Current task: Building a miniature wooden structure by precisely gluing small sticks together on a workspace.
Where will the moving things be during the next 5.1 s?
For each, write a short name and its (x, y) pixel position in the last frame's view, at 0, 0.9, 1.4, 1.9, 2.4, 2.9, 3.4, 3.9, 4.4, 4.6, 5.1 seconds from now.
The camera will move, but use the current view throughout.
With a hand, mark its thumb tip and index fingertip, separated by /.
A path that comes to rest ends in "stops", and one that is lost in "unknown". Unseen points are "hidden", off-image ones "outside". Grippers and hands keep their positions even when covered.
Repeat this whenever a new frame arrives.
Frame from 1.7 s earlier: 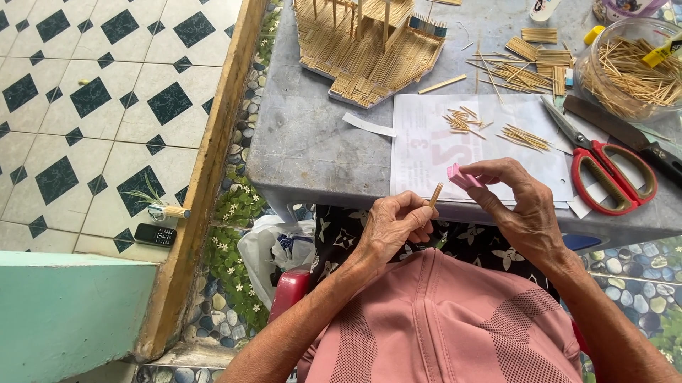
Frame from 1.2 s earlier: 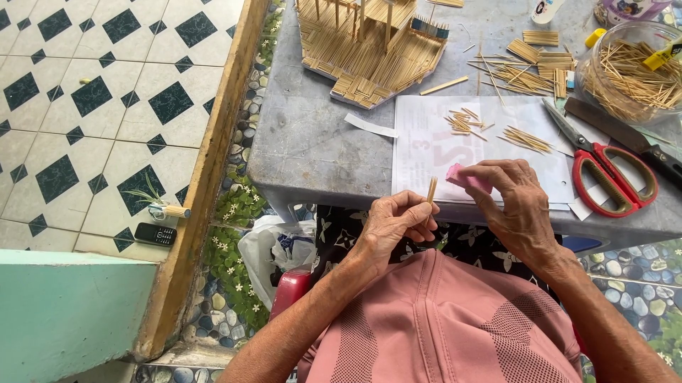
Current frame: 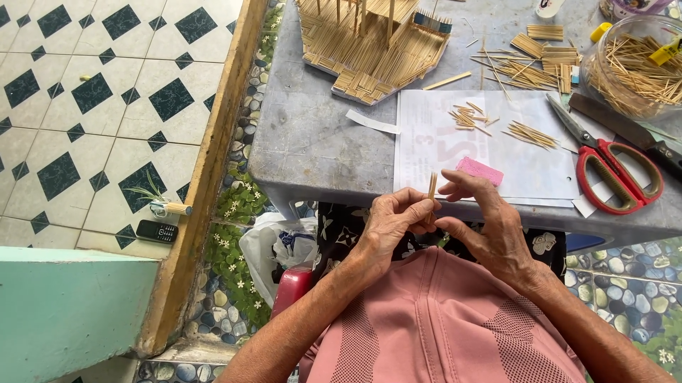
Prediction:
small bundle of wooden toothpicks: (432, 188) (439, 222) (447, 196) (440, 201) stops
left hand: (434, 201)/(436, 207) (442, 222)/(440, 228) (432, 194)/(439, 210) (438, 207)/(435, 201) (441, 209)/(432, 205) (440, 207)/(432, 206) (437, 208)/(432, 205) (434, 210)/(431, 205) (431, 209)/(432, 204) (427, 207)/(432, 203) (424, 198)/(427, 198)
right hand: (437, 217)/(447, 169) (453, 210)/(435, 203) (452, 210)/(442, 212) (445, 217)/(435, 223) (441, 220)/(433, 225) (440, 218)/(433, 225) (439, 218)/(432, 222) stops

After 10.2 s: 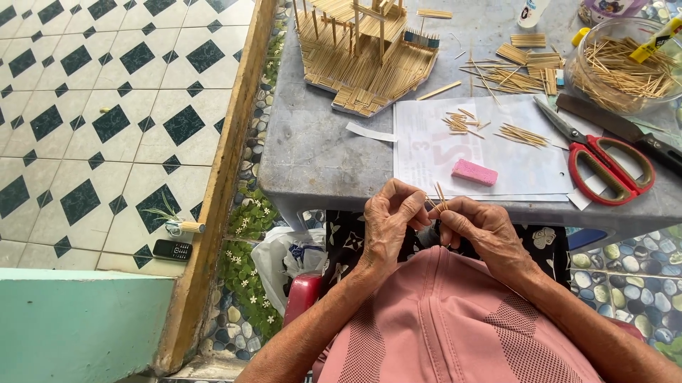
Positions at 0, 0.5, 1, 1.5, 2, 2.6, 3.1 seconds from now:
left hand: (423, 193)/(423, 201) (439, 202)/(431, 197) stops

